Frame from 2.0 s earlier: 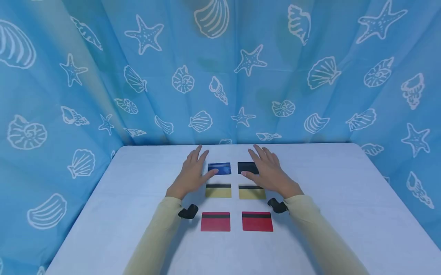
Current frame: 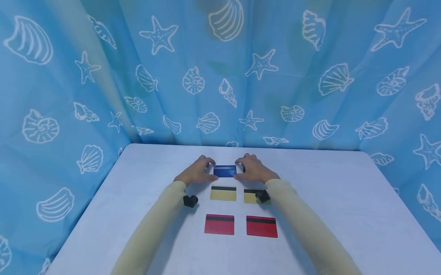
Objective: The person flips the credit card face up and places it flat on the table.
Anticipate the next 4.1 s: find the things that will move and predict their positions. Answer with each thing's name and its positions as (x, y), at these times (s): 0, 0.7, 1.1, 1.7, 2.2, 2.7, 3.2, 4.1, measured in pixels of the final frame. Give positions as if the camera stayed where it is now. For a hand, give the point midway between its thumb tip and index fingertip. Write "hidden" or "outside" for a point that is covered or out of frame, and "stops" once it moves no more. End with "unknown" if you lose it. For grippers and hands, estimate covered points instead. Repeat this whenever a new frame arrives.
left hand: (220, 170) (220, 171) (221, 169) (221, 169) (221, 170) (221, 170) (221, 169) (229, 167)

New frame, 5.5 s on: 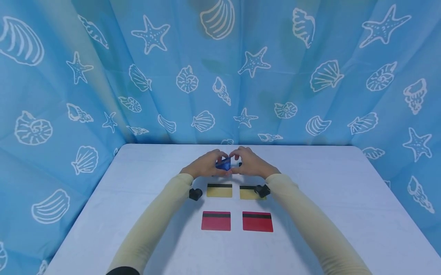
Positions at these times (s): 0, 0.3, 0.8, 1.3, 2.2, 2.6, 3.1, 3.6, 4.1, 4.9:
left hand: (232, 164) (232, 163) (231, 163) (232, 162) (232, 161) (232, 161) (230, 161) (226, 160) (223, 163) (219, 165)

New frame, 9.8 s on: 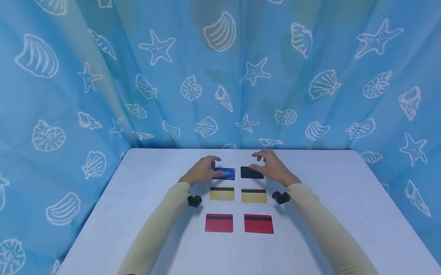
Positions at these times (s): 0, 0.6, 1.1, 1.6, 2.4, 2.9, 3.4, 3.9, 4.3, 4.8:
left hand: (226, 166) (240, 168) (246, 170) stops
right hand: (253, 161) (261, 164) (263, 170) stops

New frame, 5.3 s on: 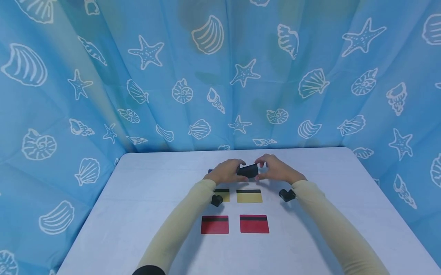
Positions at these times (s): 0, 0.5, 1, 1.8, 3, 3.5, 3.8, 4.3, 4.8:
right hand: (257, 169) (257, 168) (256, 167) (256, 169) (252, 175) (250, 176) (250, 176) (252, 174) (256, 172)

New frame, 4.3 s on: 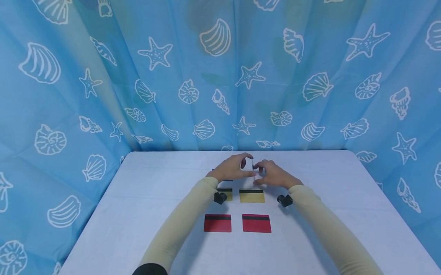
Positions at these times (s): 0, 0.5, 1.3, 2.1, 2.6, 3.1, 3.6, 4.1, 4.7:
left hand: (256, 165) (252, 164) (250, 166) (247, 169) (246, 171) stops

